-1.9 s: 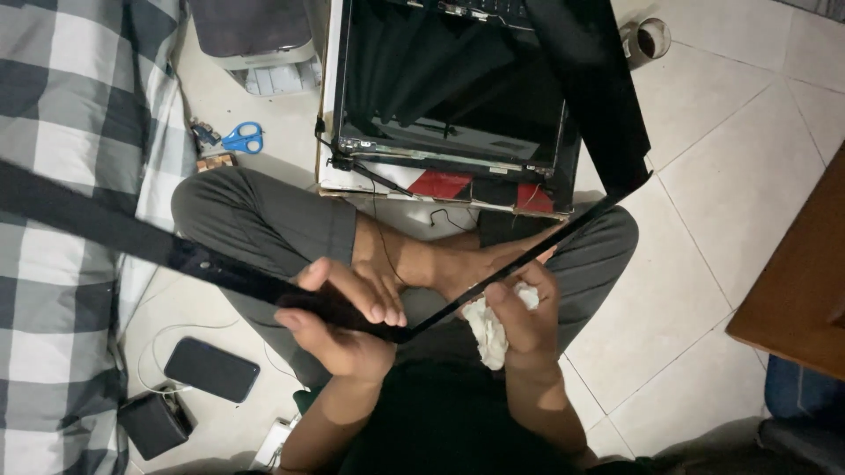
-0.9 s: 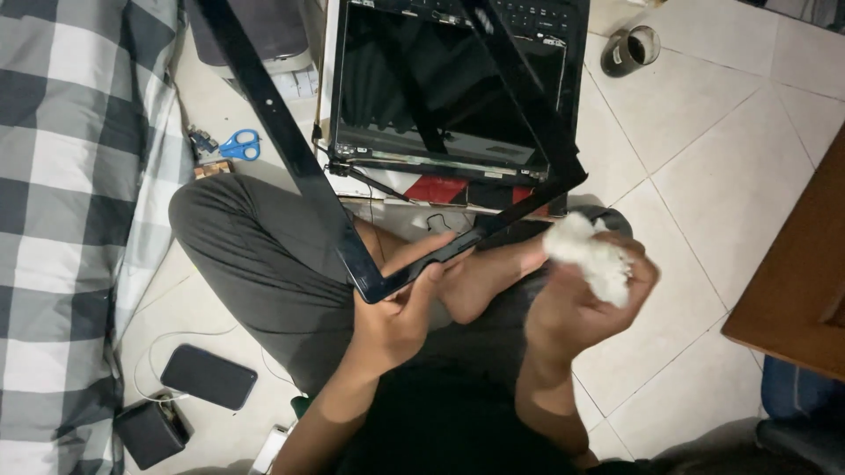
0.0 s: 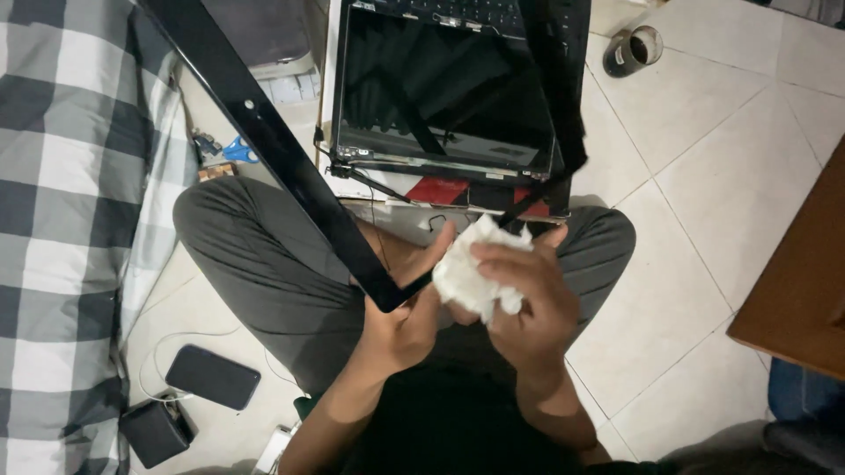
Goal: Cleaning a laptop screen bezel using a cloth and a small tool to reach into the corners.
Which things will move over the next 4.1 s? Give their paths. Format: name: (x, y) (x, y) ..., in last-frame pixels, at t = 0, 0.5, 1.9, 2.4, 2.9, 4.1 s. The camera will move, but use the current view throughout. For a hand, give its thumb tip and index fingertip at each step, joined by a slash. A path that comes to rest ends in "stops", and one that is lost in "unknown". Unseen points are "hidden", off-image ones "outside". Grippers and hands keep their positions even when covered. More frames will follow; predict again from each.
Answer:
black laptop screen bezel: (552, 59) (611, 55) (567, 143) (577, 247) (518, 231) (518, 172)
crumpled white tissue: (475, 268) (502, 268) (516, 269) (636, 248) (562, 224) (517, 206)
left hand: (457, 285)/(459, 246) (450, 291)/(460, 256) (432, 300)/(429, 224) (406, 337)/(429, 264) (456, 282)/(481, 204) (425, 216)/(505, 148)
right hand: (488, 271)/(472, 273) (523, 254)/(515, 261) (515, 321)/(516, 275) (607, 239)/(632, 233) (545, 230)/(567, 225) (517, 235)/(512, 212)

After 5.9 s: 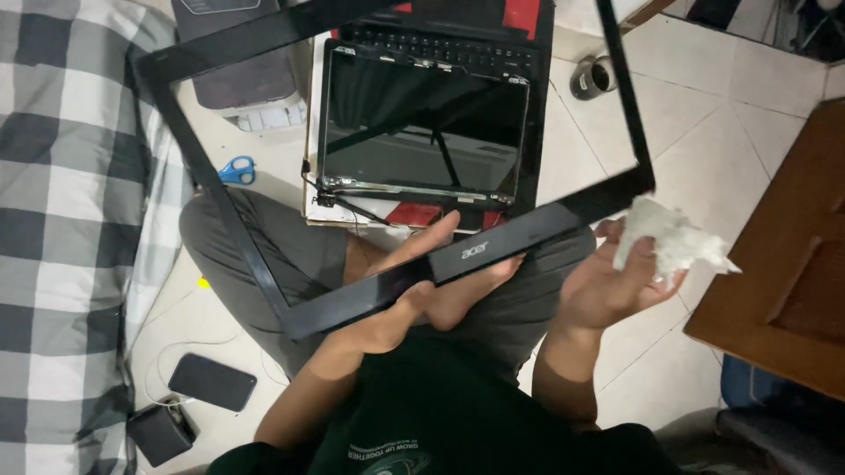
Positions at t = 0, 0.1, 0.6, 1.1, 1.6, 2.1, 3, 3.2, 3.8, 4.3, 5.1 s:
black laptop screen bezel: (475, 251) (476, 265) (471, 300) (453, 284) (399, 267) (401, 272) (370, 270) (344, 258) (327, 272) (323, 276) (314, 280)
crumpled white tissue: (671, 240) (697, 252) (655, 231) (602, 237) (648, 213) (542, 213) (551, 240) (509, 261) (476, 287) (511, 275) (518, 250)
left hand: (450, 220)/(523, 254) (427, 294)/(446, 230) (413, 317)/(446, 248) (420, 306)/(448, 257) (457, 271)/(463, 223) (451, 262)/(468, 215) (460, 266)/(476, 211) (473, 263)/(482, 199) (462, 278)/(474, 206) (458, 297)/(481, 223) (448, 304)/(459, 215)
right hand: (646, 240)/(685, 231) (675, 255)/(713, 240) (660, 253)/(707, 235) (628, 259)/(617, 236) (654, 230)/(647, 203) (551, 233)/(534, 220) (526, 232)/(547, 227) (493, 250)/(502, 247) (490, 303)/(479, 275) (502, 311)/(498, 269) (505, 258)/(510, 262)

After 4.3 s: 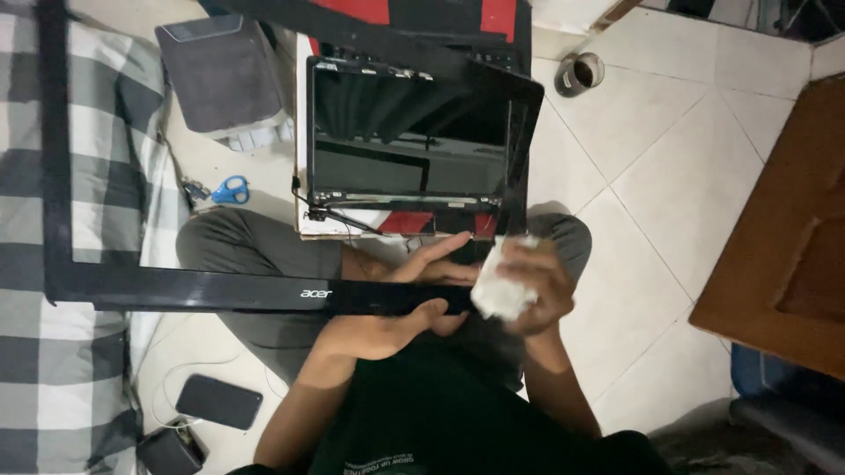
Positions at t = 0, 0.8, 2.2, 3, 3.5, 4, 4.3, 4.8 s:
black laptop screen bezel: (314, 294) (306, 299) (288, 317) (346, 316) (529, 103) (592, 114) (567, 117) (399, 136)
crumpled white tissue: (503, 280) (508, 255) (616, 212) (458, 268) (503, 225) (502, 237) (537, 248) (442, 209)
left hand: (449, 306)/(467, 232) (440, 314)/(445, 225) (418, 345)/(440, 277) (458, 297)/(458, 229) (478, 294)/(454, 217) (306, 228)/(311, 191) (303, 226)/(320, 200) (259, 229)/(306, 213)
right hand: (496, 316)/(491, 275) (496, 264)/(502, 267) (613, 201)/(620, 205) (443, 267)/(453, 263) (477, 215)/(488, 228) (504, 239)/(519, 232) (524, 241)/(530, 234) (444, 221)/(444, 216)

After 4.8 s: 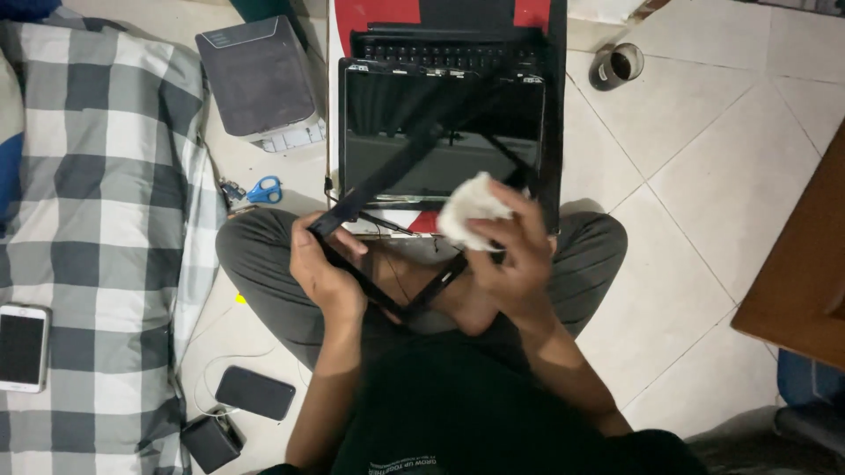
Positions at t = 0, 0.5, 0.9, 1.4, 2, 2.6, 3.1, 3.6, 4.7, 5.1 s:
black laptop screen bezel: (429, 139) (477, 142) (500, 148) (493, 153) (509, 165) (535, 215) (531, 215) (530, 215) (447, 195) (445, 190)
crumpled white tissue: (473, 214) (436, 193) (433, 233) (467, 241) (570, 217) (519, 207) (528, 209) (525, 209) (504, 222) (497, 253)
left hand: (293, 233)/(337, 217) (304, 239)/(363, 209) (337, 237)/(391, 194) (328, 238)/(386, 195) (296, 248)/(354, 211) (323, 264)/(383, 235) (311, 268)/(376, 239) (310, 270)/(375, 242) (408, 271)/(452, 242) (398, 273)/(448, 244)
right hand: (474, 225)/(475, 220) (442, 212)/(432, 207) (426, 246)/(429, 241) (480, 244)/(507, 209) (582, 211)/(615, 198) (543, 216)/(517, 207) (555, 218)/(533, 222) (552, 221)/(528, 218) (493, 232)/(483, 213) (475, 259)/(481, 225)

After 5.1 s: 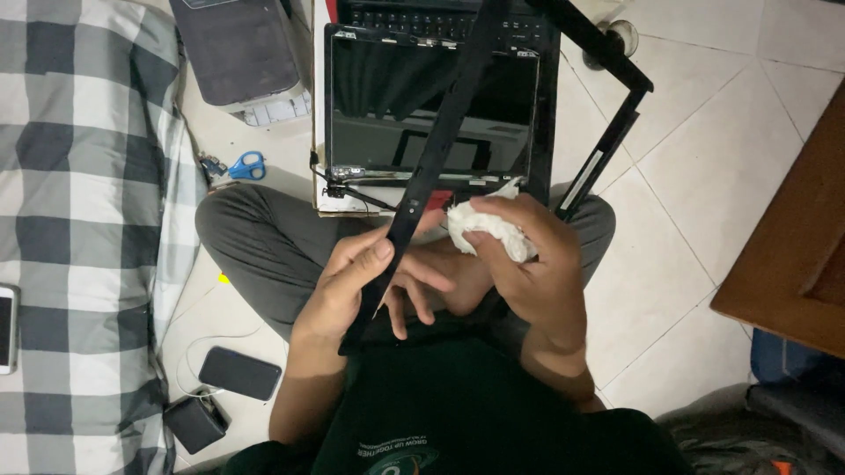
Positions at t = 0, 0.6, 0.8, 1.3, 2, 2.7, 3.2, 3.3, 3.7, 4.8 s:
black laptop screen bezel: (436, 158) (460, 156) (463, 158) (473, 162) (571, 182) (553, 180) (541, 193) (533, 194) (495, 215) (430, 224)
crumpled white tissue: (488, 224) (473, 243) (475, 240) (473, 244) (609, 238) (559, 243) (501, 233) (495, 237) (505, 247) (478, 259)
left hand: (386, 244)/(438, 216) (414, 254)/(445, 208) (428, 255)/(455, 204) (421, 248)/(456, 217) (303, 214)/(346, 176) (283, 210)/(343, 179) (436, 221)/(438, 170) (451, 232)/(453, 180) (426, 238)/(442, 212) (415, 228)/(427, 208)
right hand: (466, 231)/(473, 194) (447, 226)/(446, 209) (450, 224)/(447, 209) (443, 230)/(442, 221) (628, 218)/(642, 215) (548, 218)/(545, 217) (523, 210)/(518, 193) (517, 213)/(515, 196) (540, 207)/(532, 194) (475, 262)/(480, 234)

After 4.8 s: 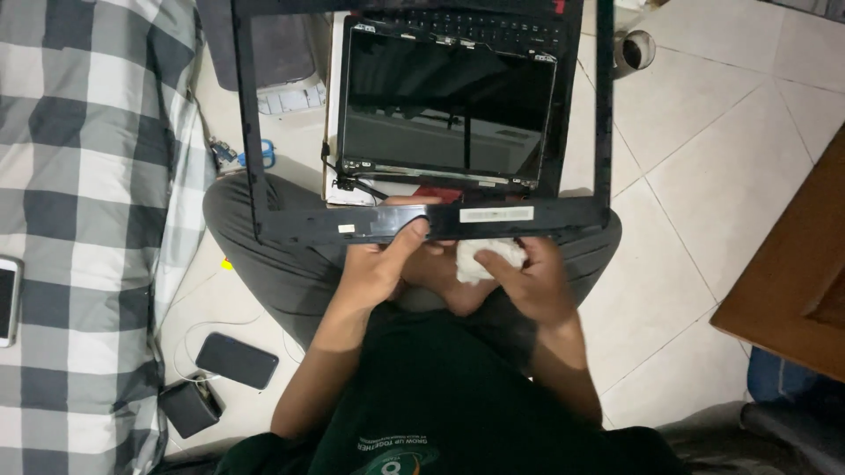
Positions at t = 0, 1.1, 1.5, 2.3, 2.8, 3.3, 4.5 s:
black laptop screen bezel: (442, 220) (430, 223) (428, 226) (420, 230) (345, 198) (346, 204) (433, 164)
crumpled white tissue: (486, 260) (477, 214) (474, 216) (616, 248) (652, 201) (615, 269) (610, 269)
left hand: (428, 224)/(440, 205) (441, 241)/(446, 175) (440, 244)/(440, 173) (382, 258)/(390, 193) (323, 237)/(311, 172) (313, 239)/(314, 180) (445, 240)/(478, 253)
right hand: (483, 263)/(489, 234) (476, 221)/(459, 212) (486, 223)/(470, 211) (601, 239)/(650, 234) (644, 197)/(666, 191) (615, 257)/(645, 250) (552, 189)/(553, 183)

